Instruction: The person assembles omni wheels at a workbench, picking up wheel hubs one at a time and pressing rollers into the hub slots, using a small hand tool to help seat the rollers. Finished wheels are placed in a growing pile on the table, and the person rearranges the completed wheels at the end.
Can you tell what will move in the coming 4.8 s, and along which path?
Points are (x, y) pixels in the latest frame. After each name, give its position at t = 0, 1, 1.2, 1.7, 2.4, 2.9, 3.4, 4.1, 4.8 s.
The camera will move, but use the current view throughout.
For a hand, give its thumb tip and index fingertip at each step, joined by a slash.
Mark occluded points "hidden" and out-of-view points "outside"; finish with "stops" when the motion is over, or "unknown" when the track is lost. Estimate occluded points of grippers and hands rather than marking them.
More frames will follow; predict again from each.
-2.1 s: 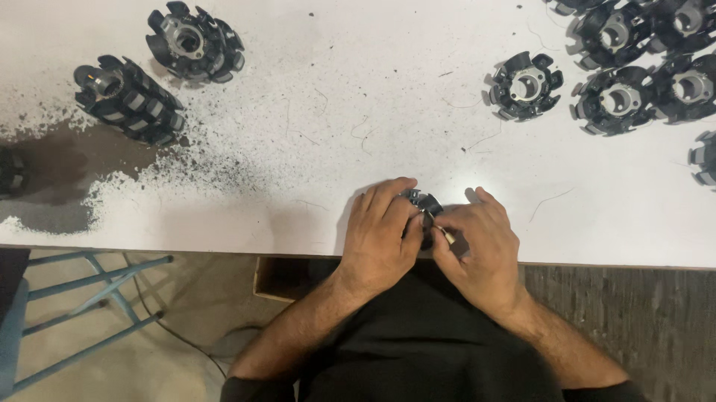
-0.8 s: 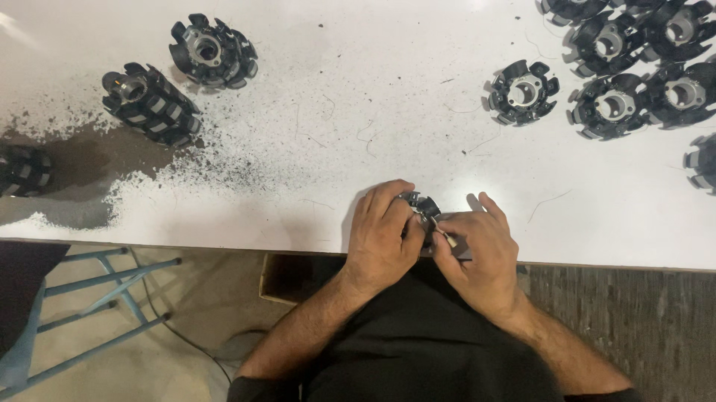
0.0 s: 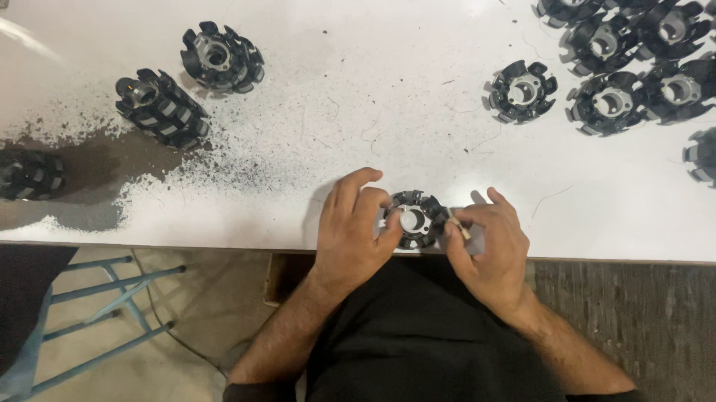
small blade tool: (459, 226) (458, 224) (458, 227) (442, 228) (492, 205) (532, 186) (546, 129) (546, 169) (483, 234)
black wheel hub with metal centre: (413, 220) (423, 224) (426, 226) (428, 226) (431, 226) (512, 182) (522, 134) (563, 86) (563, 86)
black wheel hub with metal centre: (215, 54) (215, 54) (215, 54) (215, 54) (215, 54) (215, 54) (215, 54) (289, 149) (434, 231)
black wheel hub with metal centre: (229, 68) (229, 68) (229, 68) (229, 68) (229, 68) (229, 68) (229, 68) (299, 163) (290, 150)
black wheel hub with metal centre: (242, 74) (242, 74) (242, 74) (242, 74) (242, 74) (242, 74) (242, 74) (304, 172) (293, 181)
left hand: (397, 215)/(385, 203) (412, 224)/(413, 214) (419, 215)/(419, 201) (416, 219)/(415, 205) (415, 231)/(416, 218) (392, 166)/(386, 148) outside (315, 182)/(273, 111) (448, 238)/(437, 231)
right hand: (449, 225)/(457, 216) (445, 224)/(452, 214) (447, 226)/(452, 216) (437, 235)/(442, 225) (437, 236)/(440, 226) (521, 182)/(528, 174) (534, 128)/(544, 119) (546, 177)/(563, 169) (472, 231)/(483, 222)

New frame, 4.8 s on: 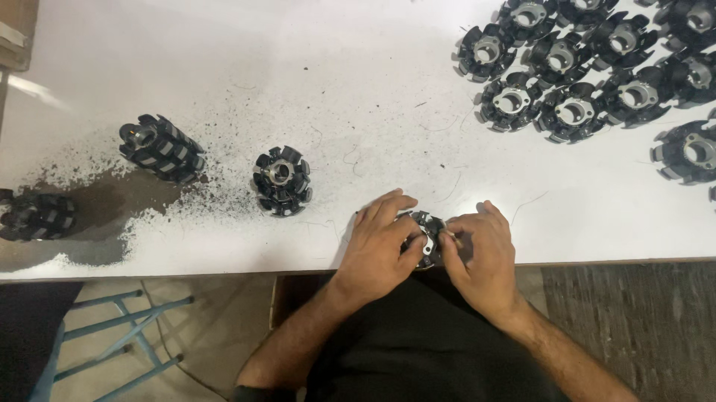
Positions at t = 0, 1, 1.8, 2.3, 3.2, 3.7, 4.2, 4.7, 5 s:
small blade tool: (453, 237) (448, 259) (447, 256) (444, 255) (447, 260) (443, 253) (481, 230) (519, 206) (503, 217)
black wheel hub with metal centre: (417, 239) (415, 241) (418, 240) (414, 241) (418, 247) (417, 246) (418, 249) (495, 204) (548, 170)
black wheel hub with metal centre: (280, 174) (280, 174) (280, 174) (280, 174) (280, 174) (280, 174) (280, 174) (280, 174) (335, 191)
left hand: (422, 243)/(412, 237) (418, 244)/(413, 234) (418, 241)/(414, 236) (416, 242)/(409, 236) (412, 237)/(409, 227) (408, 239)/(402, 234) (406, 245)/(399, 238) (318, 199)/(263, 152) (372, 221)/(326, 154)
right hand: (444, 236)/(452, 226) (439, 255)/(444, 246) (437, 256)/(442, 245) (438, 256)/(440, 246) (435, 255)/(441, 247) (433, 253)/(436, 244) (427, 254)/(431, 245) (504, 203)/(515, 196) (501, 225)/(512, 218)

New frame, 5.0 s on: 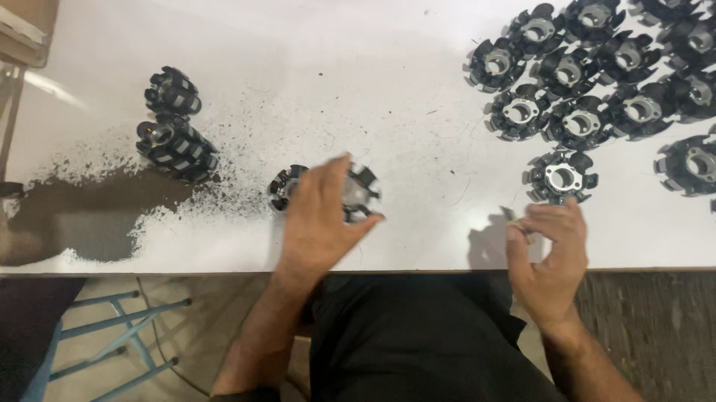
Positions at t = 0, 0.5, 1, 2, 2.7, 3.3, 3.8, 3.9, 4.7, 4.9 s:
small blade tool: (515, 221) (444, 241) (438, 241) (443, 242) (442, 243) (438, 246) (443, 243) (443, 239) (438, 253) (433, 253)
black wheel hub with metal centre: (351, 192) (412, 234) (413, 231) (413, 232) (416, 232) (413, 234) (412, 239) (411, 238) (417, 245) (417, 244)
left hand: (386, 222)/(346, 155) (418, 238)/(410, 223) (418, 238)/(415, 227) (415, 232)/(412, 222) (415, 231)/(411, 227) (411, 232)/(408, 230) (404, 227)/(401, 214) (402, 226)/(399, 220) (402, 241)/(400, 232) (402, 242)/(399, 232)
right hand: (512, 229)/(524, 222) (435, 243)/(441, 232) (431, 242)/(435, 231) (433, 244)/(437, 230) (434, 244)/(437, 234) (430, 247)/(431, 235) (435, 240)/(439, 229) (433, 239)/(436, 228) (427, 252)/(430, 243) (424, 252)/(427, 243)

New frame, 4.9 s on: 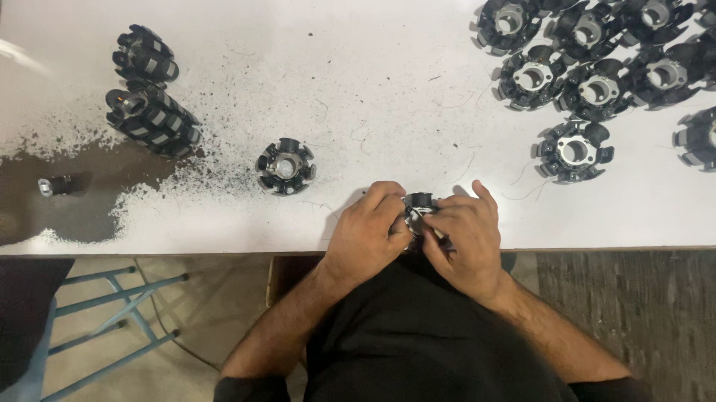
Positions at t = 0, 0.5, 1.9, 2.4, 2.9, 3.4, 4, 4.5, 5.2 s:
small blade tool: (434, 231) (485, 206) (432, 214) (426, 218) (430, 217) (422, 221) (434, 215) (433, 215) (427, 224)
black wheel hub with metal centre: (417, 221) (452, 206) (532, 178) stops
black wheel hub with metal centre: (285, 166) (285, 166) (395, 211) (397, 208) (401, 208) (397, 210) (399, 211) (396, 213) (405, 220)
left hand: (401, 220)/(398, 209) (343, 190)/(325, 178) (401, 223)/(397, 201) (399, 216)/(397, 204) (400, 206)/(395, 207) (398, 208)/(393, 207) (397, 207)/(388, 195) (388, 202)/(390, 192) (389, 214)/(387, 203)
right hand: (424, 230)/(428, 220) (472, 206)/(478, 194) (425, 217)/(431, 203) (417, 220)/(419, 206) (422, 217)/(423, 207) (418, 222)/(416, 211) (425, 215)/(427, 206) (422, 216)/(425, 203) (418, 226)/(418, 212)

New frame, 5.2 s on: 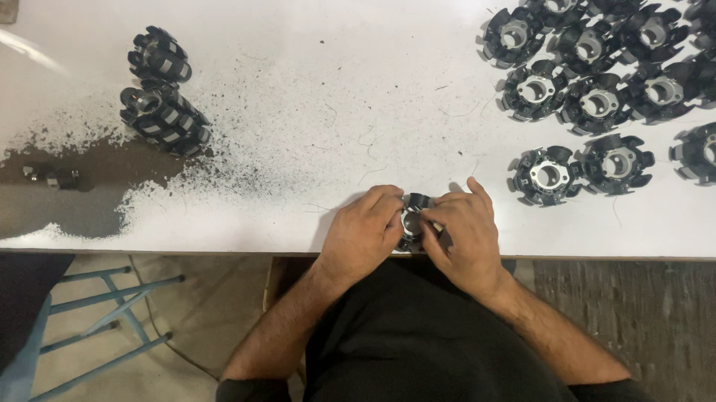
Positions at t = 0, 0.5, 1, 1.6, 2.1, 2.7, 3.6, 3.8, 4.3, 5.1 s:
small blade tool: (434, 226) (491, 198) (546, 172) (569, 194) (497, 219) (444, 240) (443, 241) (445, 235) (452, 232) (452, 227)
black wheel hub with metal centre: (412, 222) (412, 221) (523, 181) (550, 177) stops
black wheel hub with metal centre: (148, 108) (148, 108) (148, 108) (253, 173) (418, 225) stops
black wheel hub with metal centre: (168, 123) (168, 123) (168, 123) (266, 177) (260, 175) stops
black wheel hub with metal centre: (188, 136) (188, 136) (188, 136) (272, 186) hidden hidden hidden hidden hidden hidden
left hand: (396, 215)/(395, 205) (401, 221)/(399, 211) (117, 78)/(71, 77) (298, 195)/(248, 119) (441, 248)/(436, 216) (412, 228)/(408, 216) (416, 225)/(414, 216) (409, 222)/(398, 212) (402, 215)/(400, 203) (407, 232)/(413, 219)
right hand: (425, 228)/(426, 214) (424, 227)/(424, 216) (538, 180)/(551, 178) (561, 197)/(579, 191) (493, 226)/(506, 215) (434, 240)/(439, 227) (436, 241)/(436, 229) (440, 239)/(441, 225) (441, 228)/(447, 221) (441, 225)/(446, 215)

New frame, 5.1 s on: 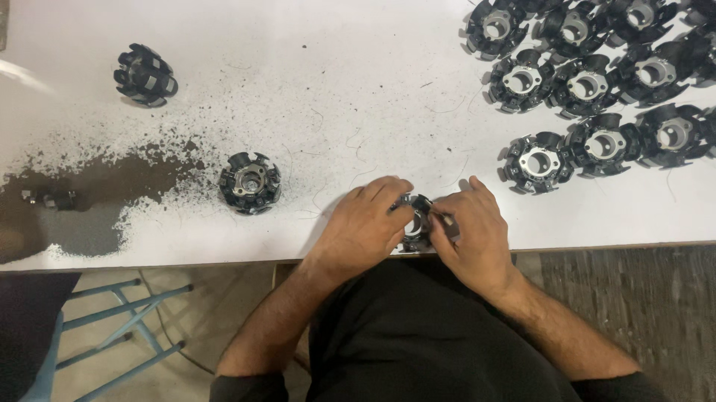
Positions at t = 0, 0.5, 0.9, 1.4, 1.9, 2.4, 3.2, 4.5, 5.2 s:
small blade tool: (444, 220) (438, 231) (434, 234) (476, 159) (475, 202) (445, 232) (437, 233) (443, 226) (436, 238)
black wheel hub with metal centre: (409, 223) (415, 225) (416, 225) (464, 147) (481, 129) stops
black wheel hub with metal centre: (249, 182) (249, 182) (249, 182) (249, 182) (393, 225) (406, 223) (408, 222) (403, 227) (411, 231)
left hand: (400, 228)/(404, 215) (404, 220)/(401, 209) (400, 222)/(399, 211) (308, 181)/(222, 142) (395, 250)/(403, 174) (405, 225)/(397, 215) (409, 223)/(402, 218) (398, 220)/(397, 202) (399, 221)/(396, 208)
right hand: (434, 219)/(437, 208) (430, 231)/(432, 220) (425, 235)/(428, 223) (473, 163)/(478, 155) (473, 209)/(487, 200) (437, 233)/(443, 222) (426, 232)/(431, 223) (434, 224)/(436, 215) (426, 238)/(430, 230)

